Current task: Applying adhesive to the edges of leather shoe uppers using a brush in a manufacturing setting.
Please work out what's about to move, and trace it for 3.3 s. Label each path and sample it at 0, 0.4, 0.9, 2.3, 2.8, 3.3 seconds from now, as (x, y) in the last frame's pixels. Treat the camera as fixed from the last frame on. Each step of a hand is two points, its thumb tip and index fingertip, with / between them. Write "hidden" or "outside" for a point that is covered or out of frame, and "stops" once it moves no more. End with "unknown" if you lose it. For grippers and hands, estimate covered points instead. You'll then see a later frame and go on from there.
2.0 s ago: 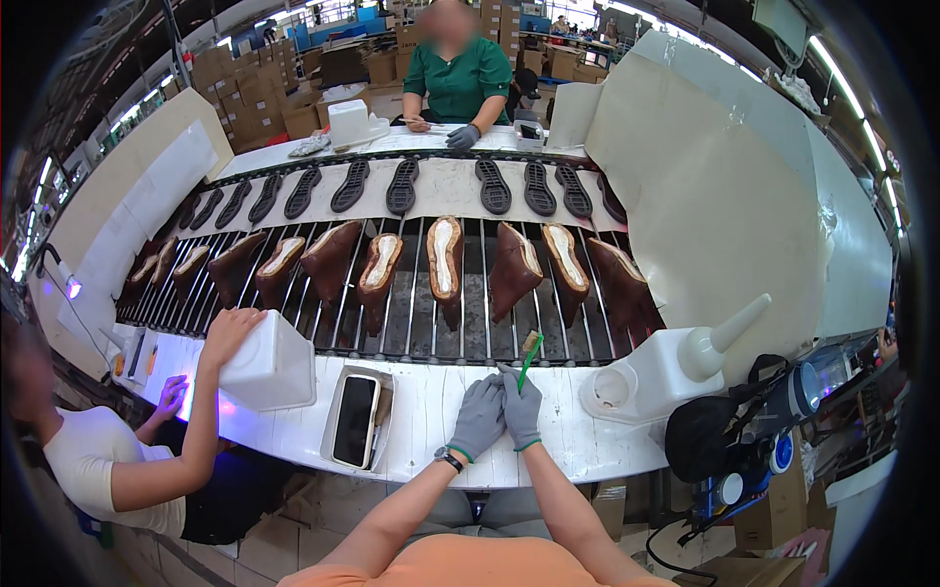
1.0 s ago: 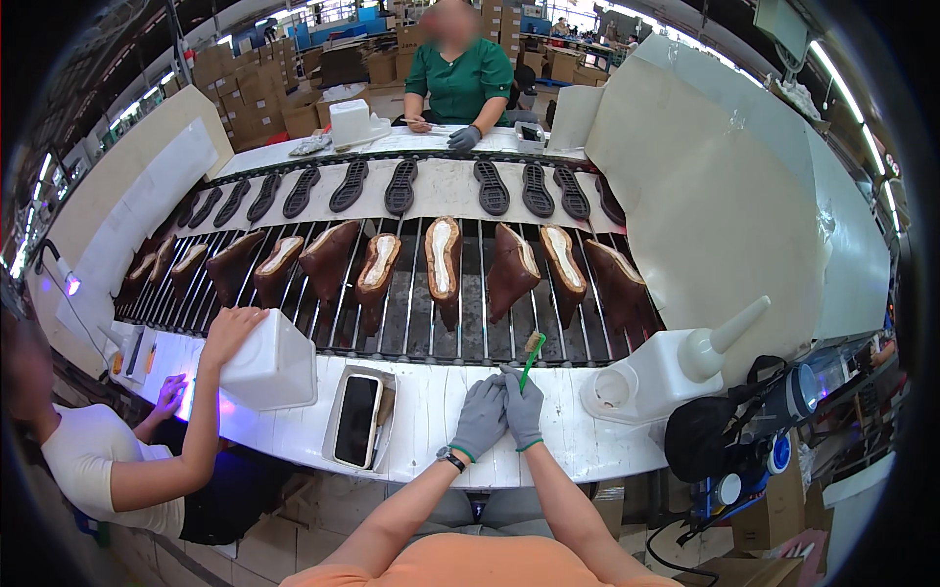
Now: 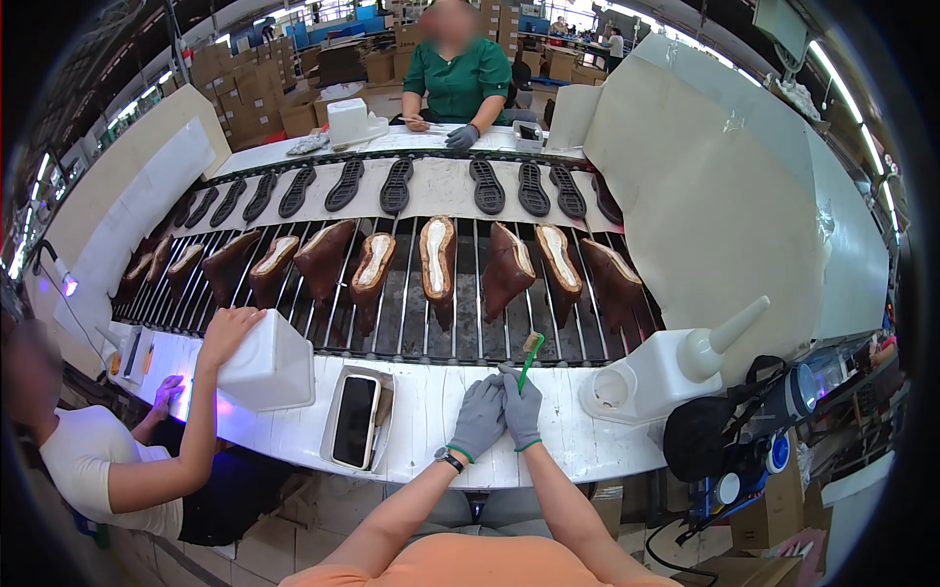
green glue brush: (527, 362) (528, 363) (527, 362) (541, 315) (570, 319) (627, 380)
brown leather boot upper: (507, 269) (507, 269) (507, 269) (505, 262) (537, 239) (463, 419)
left hand: (506, 410)/(507, 388) (505, 410)/(507, 388) (506, 410)/(507, 389) (474, 236)/(473, 253) (473, 242)/(472, 233) (471, 426)/(450, 394)
right hand: (508, 377)/(501, 370) (508, 377)/(501, 371) (508, 378)/(501, 370) (525, 302)/(526, 300) (557, 305)/(540, 301) (619, 404)/(622, 387)

